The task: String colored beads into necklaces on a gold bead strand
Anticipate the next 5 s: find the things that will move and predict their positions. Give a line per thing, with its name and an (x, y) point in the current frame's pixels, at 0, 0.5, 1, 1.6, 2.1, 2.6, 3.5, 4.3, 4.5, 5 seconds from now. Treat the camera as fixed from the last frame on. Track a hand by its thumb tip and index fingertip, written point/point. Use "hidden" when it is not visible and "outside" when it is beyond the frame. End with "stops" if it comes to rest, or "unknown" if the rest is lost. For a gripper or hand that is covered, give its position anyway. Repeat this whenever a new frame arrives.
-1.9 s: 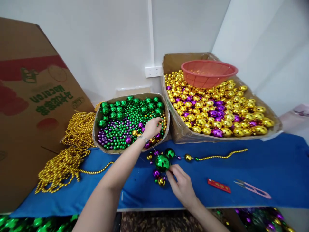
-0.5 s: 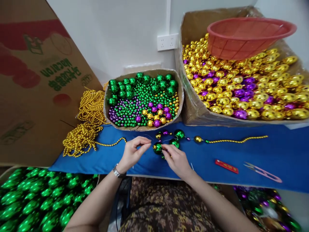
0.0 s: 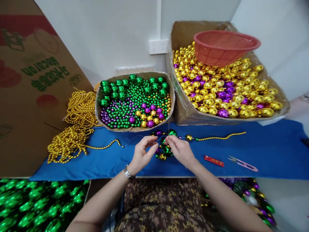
long beading needle: (168, 131) (207, 124) outside (206, 128) (238, 132) (202, 128) (177, 137) (164, 145) stops
multicolored bead necklace with gold strand: (181, 137) (181, 137) (181, 137) (172, 135) stops
large green bead: (164, 152) (188, 156) (184, 152) (163, 151) (153, 151) (140, 150) stops
small gold bead: (169, 150) (193, 154) (192, 147) (164, 149) (150, 150) stops
medium purple bead: hidden hidden hidden hidden hidden hidden hidden (150, 128) (150, 130) (156, 135)
left hand: (157, 146)/(157, 138) (171, 156)/(176, 149) (159, 151)/(165, 147) (169, 162)/(173, 155) (149, 153)/(152, 143) (152, 130)/(154, 126) (146, 118)/(148, 114) (145, 124)/(150, 124) (145, 125)/(152, 127) (154, 133)/(154, 130)
right hand: (169, 140)/(165, 141) (230, 134)/(220, 136) (308, 115)/(297, 117) (201, 145)/(193, 146) (229, 137)/(221, 136) (201, 145)/(194, 145) (184, 153)/(178, 150) (175, 157)/(169, 153) stops

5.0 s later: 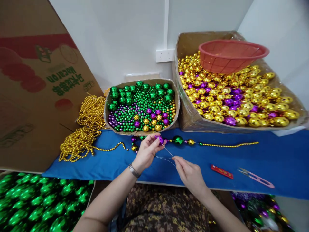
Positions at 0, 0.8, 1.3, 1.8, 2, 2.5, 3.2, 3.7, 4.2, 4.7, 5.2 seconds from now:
long beading needle: (168, 150) (161, 142) (159, 145) (156, 143) (157, 145) (157, 146) (160, 138) (159, 145) stops
medium purple bead: (160, 140) (169, 151) (167, 152) (165, 152) (164, 152) (165, 153) (169, 149) stops
small green bead: hidden hidden hidden (143, 130) (146, 133) (150, 136) (163, 143) (161, 146) stops
medium gold bead: hidden hidden hidden hidden hidden hidden (148, 119) (151, 131) (151, 132) (153, 135) (154, 138)
left hand: (158, 137)/(158, 134) (133, 130)/(133, 130) (134, 131)/(135, 131) (142, 130)/(144, 127) (145, 133)/(147, 130) (150, 137)/(147, 135) (151, 118)/(150, 115) (148, 129)/(150, 129) (148, 130)/(150, 130) (151, 134)/(151, 134) (154, 138)/(152, 134)
right hand: (178, 162)/(171, 158) (175, 159)/(170, 157) (174, 159)/(169, 158) (172, 159)/(167, 158) (172, 159)/(168, 158) (172, 159)/(167, 159) (176, 158)/(171, 156) (174, 160)/(169, 159) (174, 159)/(170, 158) (174, 158)/(170, 158) (176, 157)/(172, 155)

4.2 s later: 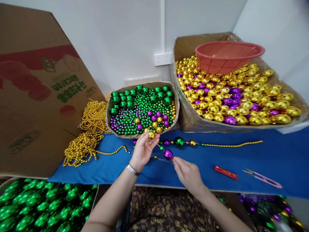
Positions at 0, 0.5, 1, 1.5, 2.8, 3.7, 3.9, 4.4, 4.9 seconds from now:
long beading needle: (160, 147) (161, 146) (162, 147) (168, 146) (163, 150) (162, 152) (164, 155) (173, 144) hidden
medium purple bead: (168, 155) (168, 153) (169, 153) (172, 152) (172, 157) (170, 157) (171, 161) (174, 161) (155, 157)
small green bead: (162, 148) (162, 147) (163, 147) (169, 146) (165, 152) (164, 153) (167, 158) hidden hidden
medium gold bead: (152, 134) (154, 138) (155, 140) (164, 140) (159, 147) (158, 149) (163, 154) hidden hidden
small purple bead: hidden hidden hidden hidden (149, 138) (152, 143) (160, 151) hidden hidden
left hand: (148, 133)/(151, 133) (151, 136)/(152, 136) (155, 141)/(153, 137) (162, 143)/(163, 134) (147, 137)/(148, 136) (150, 141)/(150, 138) (158, 147)/(158, 147) (171, 137)/(173, 136) (182, 166)/(182, 166)
right hand: (176, 161)/(171, 160) (175, 160)/(172, 159) (177, 158)/(173, 157) (176, 155)/(176, 151) (178, 158)/(178, 156) (175, 158)/(176, 155) (174, 162)/(173, 158) (176, 152)/(171, 151) (206, 149)/(201, 149)

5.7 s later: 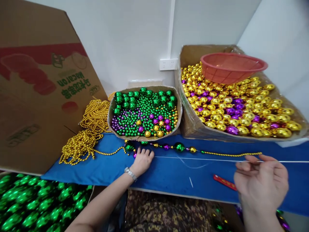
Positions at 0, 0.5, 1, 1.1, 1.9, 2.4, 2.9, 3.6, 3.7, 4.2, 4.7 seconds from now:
long beading needle: hidden (211, 145) (175, 149) (169, 152) (168, 158) (170, 159) (166, 147) (167, 145) (166, 145) (167, 148) (174, 154)
large green bead: hidden (174, 99) (162, 117) (156, 129) (156, 145) (161, 150) (174, 155) (176, 155) (175, 155) (175, 155) (173, 161)
small gold bead: hidden hidden hidden hidden hidden hidden hidden (159, 128) (159, 132) (161, 138) (170, 158)
left hand: (150, 157)/(153, 152) (171, 109)/(176, 100) (159, 114)/(162, 112) (150, 124)/(155, 124) (154, 142)/(156, 139) (160, 149)/(162, 142) (152, 129)/(153, 127) (158, 128)/(159, 126) (158, 130)/(159, 130) (160, 136)/(160, 138) (168, 149)/(168, 149)
right hand: (269, 154)/(266, 157) (208, 162)/(202, 158) (185, 166)/(181, 162) (182, 168)/(178, 164) (179, 170)/(174, 165) (178, 169)/(173, 165) (182, 166)/(178, 165) (183, 166)/(179, 165) (183, 165)/(178, 164) (183, 165)/(179, 164) (183, 164)/(179, 160)

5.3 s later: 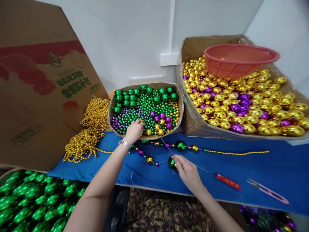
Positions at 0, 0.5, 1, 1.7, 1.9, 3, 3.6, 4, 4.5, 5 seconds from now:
long beading needle: (168, 148) (162, 150) (165, 151) (163, 147) (164, 144) (160, 148) (162, 148) (163, 148) (164, 144) (162, 147)
medium purple bead: (145, 129) (150, 132) (153, 137) (166, 151) (171, 152) (168, 155) (170, 156) (170, 155) (172, 153) (167, 155)
small green bead: hidden hidden hidden hidden hidden (153, 138) (156, 138) (159, 141) (166, 146) (162, 147)
medium gold bead: hidden hidden hidden hidden hidden hidden hidden hidden (152, 128) (154, 136)
left hand: (143, 128)/(145, 126) (148, 130)/(148, 127) (151, 135)/(152, 133) (158, 141)/(157, 136) (143, 130)/(143, 127) (153, 137)/(152, 136) (155, 137)/(153, 135) (159, 141)/(156, 138) (157, 130)/(155, 126) (150, 133)/(153, 131)

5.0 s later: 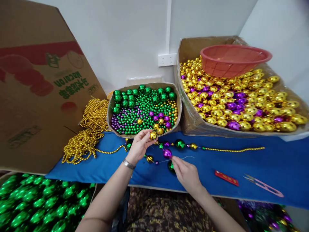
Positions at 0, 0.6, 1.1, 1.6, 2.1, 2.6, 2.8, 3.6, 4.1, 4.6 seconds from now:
long beading needle: (162, 146) (164, 147) (164, 147) (165, 149) (162, 148) (166, 147) (166, 147) (163, 148) (163, 149) (187, 152)
medium purple bead: (167, 153) (169, 152) (170, 153) (170, 154) (167, 154) (172, 154) (172, 154) (171, 155) (171, 156) (186, 164)
small green bead: (161, 146) (162, 145) (163, 146) (163, 148) (161, 147) (167, 148) (167, 148) (164, 149) (164, 149) hidden
medium gold bead: (153, 135) (157, 139) (155, 139) (155, 140) (155, 142) (162, 143) (162, 143) (158, 144) (159, 144) (185, 159)
left hand: (150, 132)/(152, 131) (158, 141)/(154, 132) (157, 141)/(149, 131) (156, 142)/(149, 132) (157, 142)/(149, 132) (139, 128)/(139, 125) (123, 123)/(122, 125) (148, 134)/(149, 133) (151, 136)/(151, 135) (189, 148)/(189, 149)
right hand: (174, 161)/(170, 158) (175, 159)/(173, 158) (177, 160)/(175, 157) (177, 159)/(174, 158) (174, 160)/(172, 159) (174, 156)/(176, 153) (175, 157)/(177, 153) (176, 158)/(177, 156) (176, 158)/(177, 156) (193, 162)/(191, 156)

